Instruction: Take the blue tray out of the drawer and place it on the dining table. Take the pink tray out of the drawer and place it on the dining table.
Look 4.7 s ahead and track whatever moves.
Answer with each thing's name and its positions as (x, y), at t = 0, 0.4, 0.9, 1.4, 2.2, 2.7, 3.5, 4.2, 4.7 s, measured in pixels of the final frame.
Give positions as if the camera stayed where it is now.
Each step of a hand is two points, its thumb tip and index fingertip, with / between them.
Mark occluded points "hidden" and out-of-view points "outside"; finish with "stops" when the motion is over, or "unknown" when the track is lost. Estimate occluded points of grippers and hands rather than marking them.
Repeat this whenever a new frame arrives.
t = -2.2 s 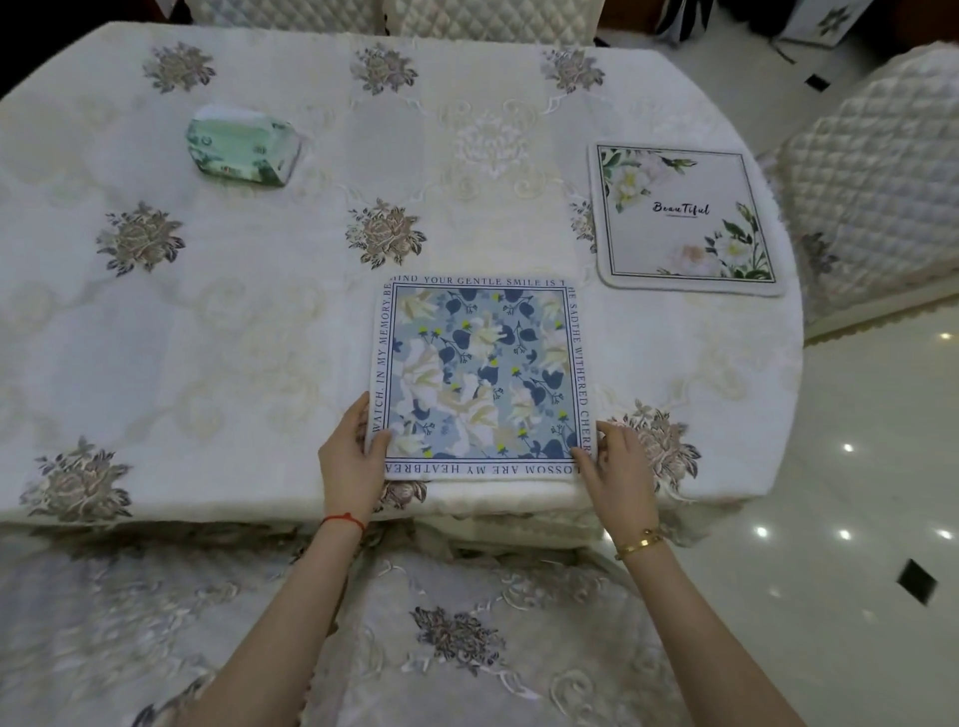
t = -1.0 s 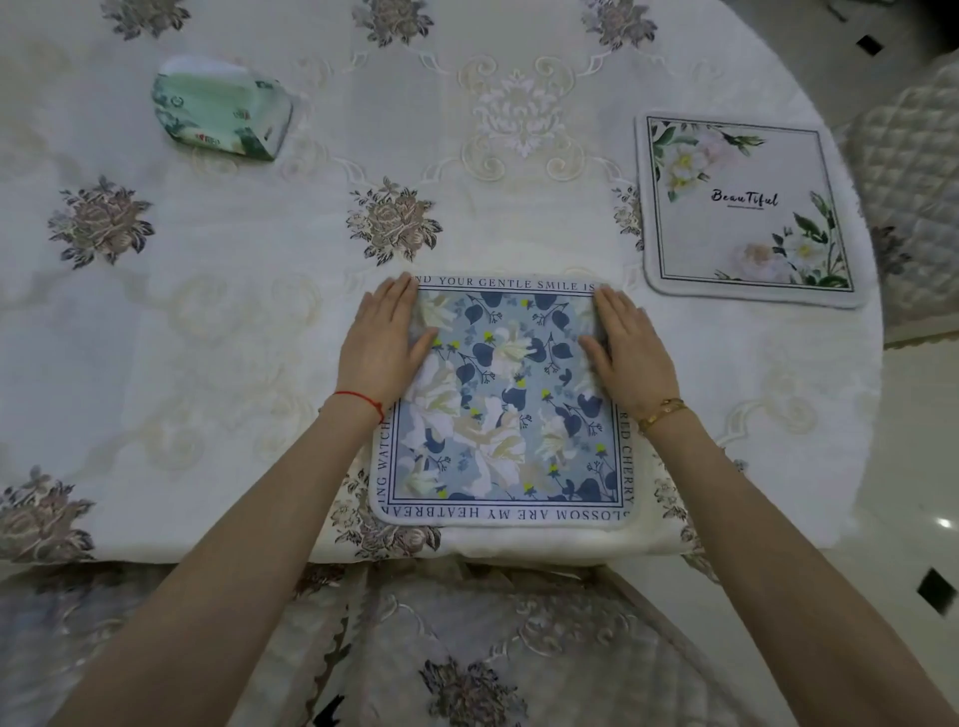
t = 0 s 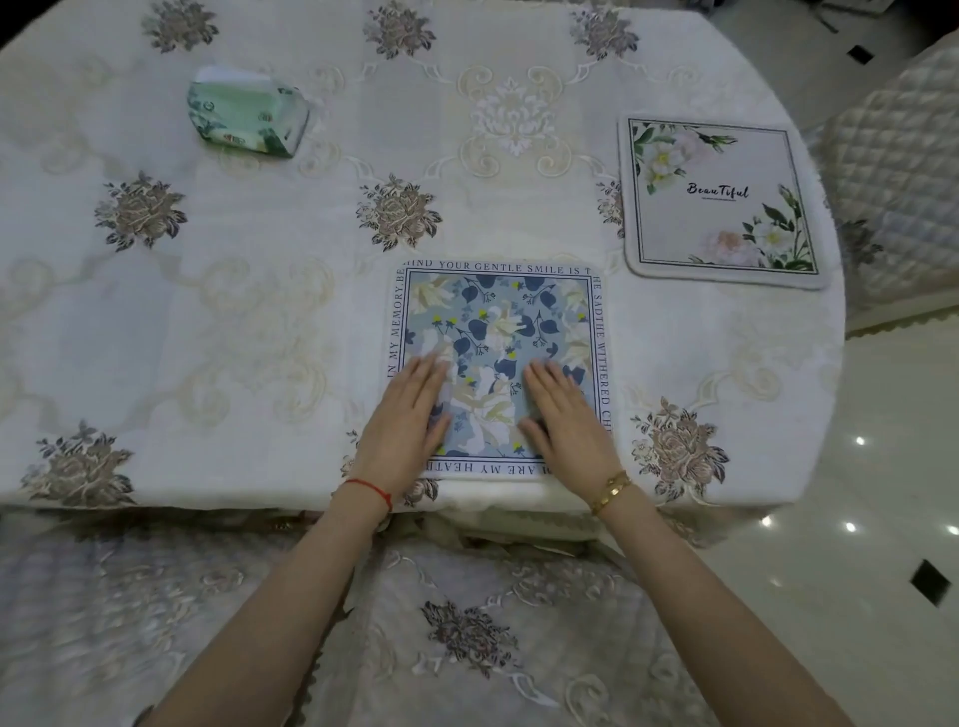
left hand: (446, 411)/(438, 361) (409, 436)/(392, 391) (431, 465)/(418, 412) (450, 374)/(440, 329) (465, 312)/(455, 268) (423, 330)/(402, 287) (420, 461)/(396, 408) (531, 555)/(527, 517) outside
right hand: (522, 416)/(532, 368) (586, 441)/(600, 396) (563, 468)/(575, 417) (526, 374)/(541, 328) (498, 307)/(502, 265) (576, 334)/(590, 294) (574, 465)/(601, 413) (816, 648)/(816, 612) outside

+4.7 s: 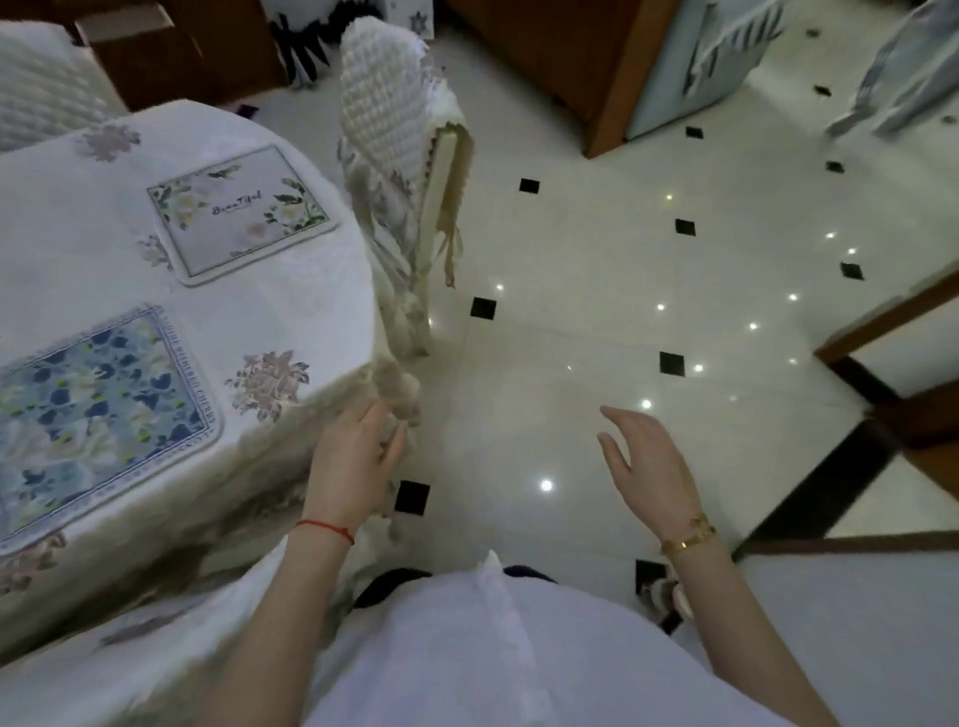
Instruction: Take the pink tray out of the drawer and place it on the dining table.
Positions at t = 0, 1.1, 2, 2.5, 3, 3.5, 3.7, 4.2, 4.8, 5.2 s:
left hand: (400, 429)/(398, 413) (549, 124)/(548, 117) outside outside outside outside outside outside outside outside
right hand: (607, 441)/(607, 414) (659, 142)/(659, 134) outside outside outside outside outside outside outside outside

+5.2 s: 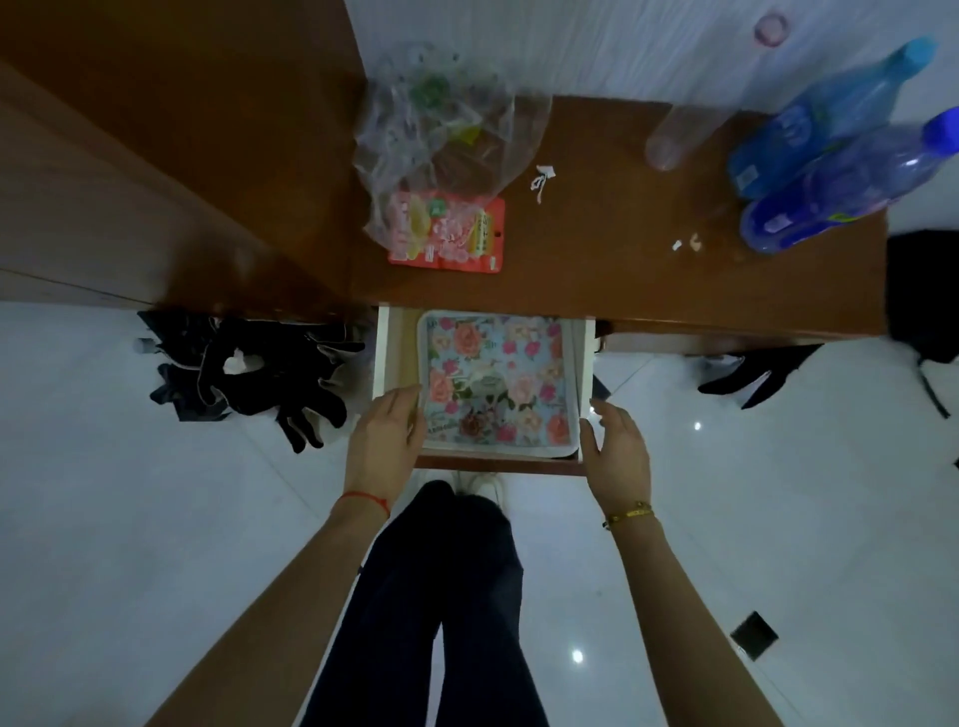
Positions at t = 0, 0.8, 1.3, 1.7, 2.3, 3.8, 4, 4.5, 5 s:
pink floral tray: (491, 382) (484, 378) (473, 397) (469, 444) (471, 458) outside outside outside outside
left hand: (416, 414)/(417, 394) (426, 420)/(414, 417) (409, 442)/(405, 416) (396, 498)/(381, 456) (399, 540)/(386, 513) outside outside outside outside
right hand: (585, 422)/(592, 403) (552, 426)/(569, 419) (558, 448)/(569, 435) (557, 484)/(571, 476) (552, 519)/(568, 498) outside outside outside outside

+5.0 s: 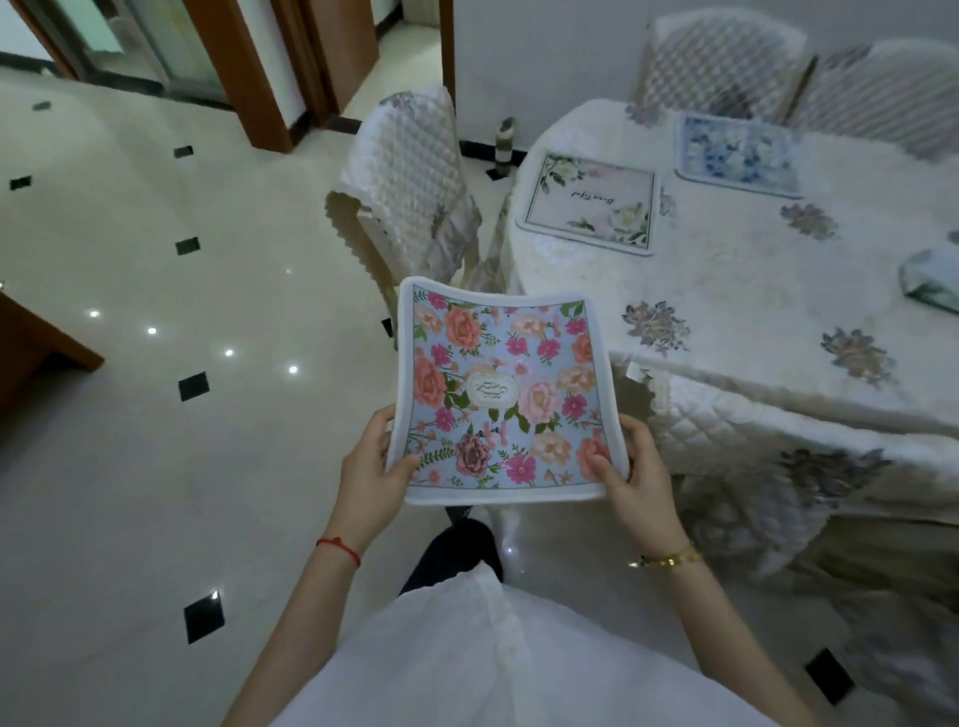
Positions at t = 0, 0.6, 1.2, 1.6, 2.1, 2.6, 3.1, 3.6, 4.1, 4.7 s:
pink floral tray: (498, 391) (646, 272) (754, 298) (738, 311) stops
left hand: (415, 454)/(410, 407) (574, 285)/(580, 251) (713, 309)/(710, 281) (701, 323)/(690, 297) (697, 304)/(680, 281) (722, 264)/(717, 246) (705, 266)/(684, 241) (705, 275)/(683, 249) (711, 328)/(705, 298) (717, 347)/(706, 312)
right hand: (590, 456)/(607, 421) (720, 325)/(746, 308) (836, 341)/(852, 324) (819, 361)/(837, 347) (820, 340)/(834, 323) (736, 272)/(737, 256) (799, 287)/(814, 270) (800, 299)/(809, 281) (778, 338)/(786, 315) (787, 364)/(797, 335)

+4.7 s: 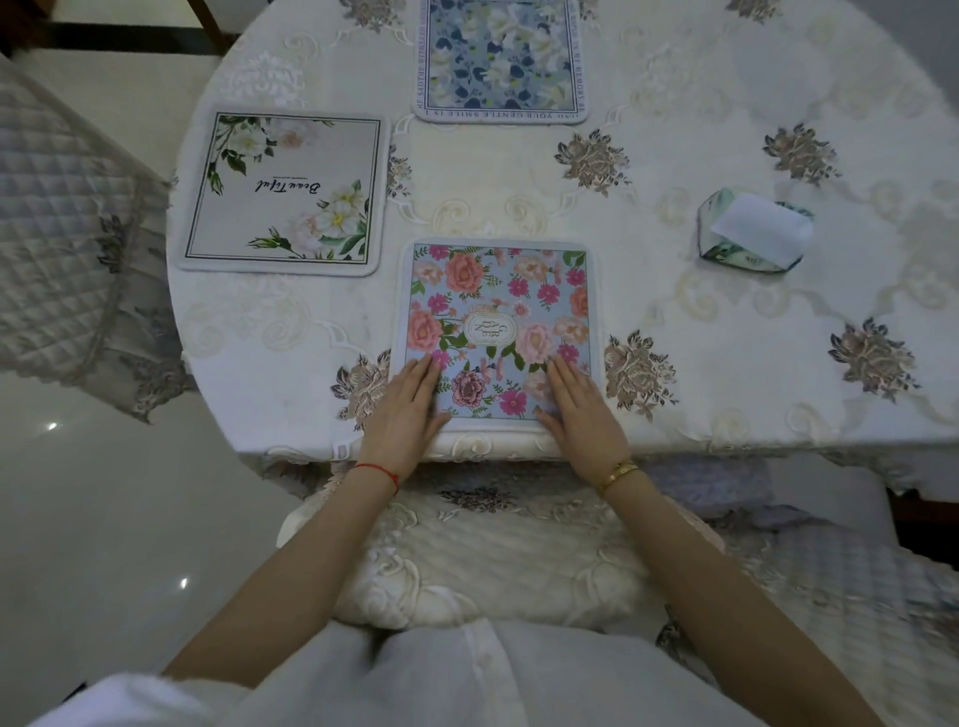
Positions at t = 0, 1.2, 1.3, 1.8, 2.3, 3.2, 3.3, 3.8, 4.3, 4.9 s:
left hand: (448, 411)/(433, 360) (442, 277)/(413, 240) (431, 278)/(403, 241) (449, 295)/(430, 255) (458, 355)/(447, 311) (431, 413)/(414, 362) (423, 415)/(404, 363) (445, 364)/(428, 315) (465, 294)/(454, 254) (437, 284)/(404, 244)
right hand: (540, 411)/(554, 363) (543, 288)/(570, 248) (552, 285)/(585, 247) (542, 294)/(561, 254) (519, 354)/(530, 310) (565, 419)/(578, 369) (573, 418)/(587, 368) (525, 361)/(534, 315) (505, 292)/(514, 252) (566, 292)/(594, 252)

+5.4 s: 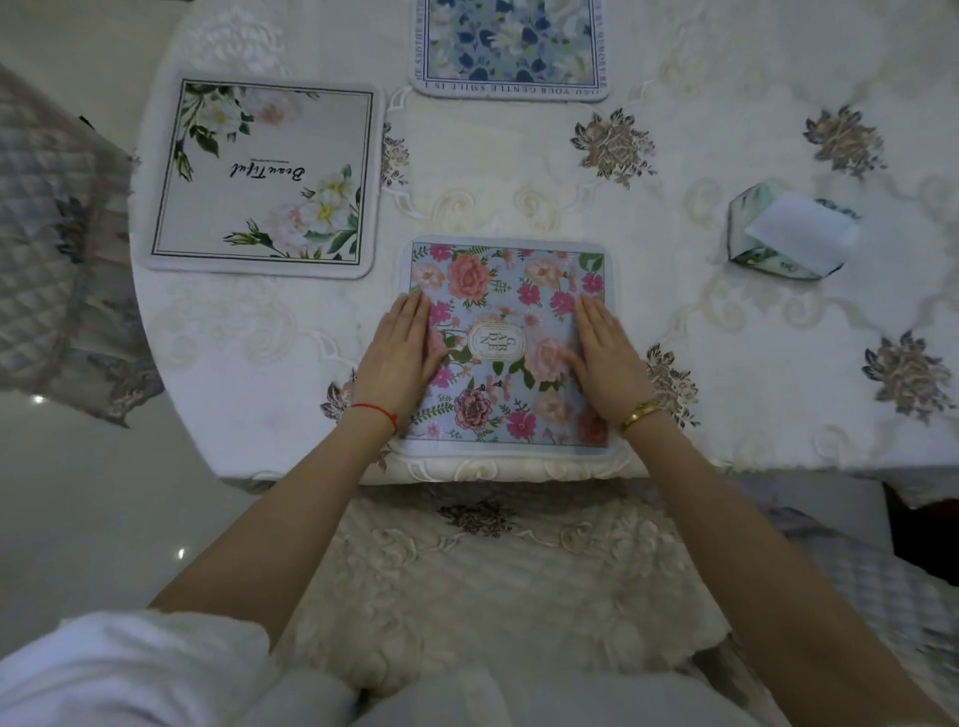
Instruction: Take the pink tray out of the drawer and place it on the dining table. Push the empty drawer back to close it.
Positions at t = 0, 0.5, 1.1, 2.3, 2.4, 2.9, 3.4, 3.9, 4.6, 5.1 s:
left hand: (446, 344)/(421, 295) (449, 435)/(427, 379) (418, 493)/(415, 448) outside outside outside outside outside outside outside
right hand: (563, 347)/(581, 300) (530, 430)/(554, 370) (604, 474)/(613, 439) (179, 649)/(160, 612) (76, 720)/(53, 682) outside outside outside outside outside

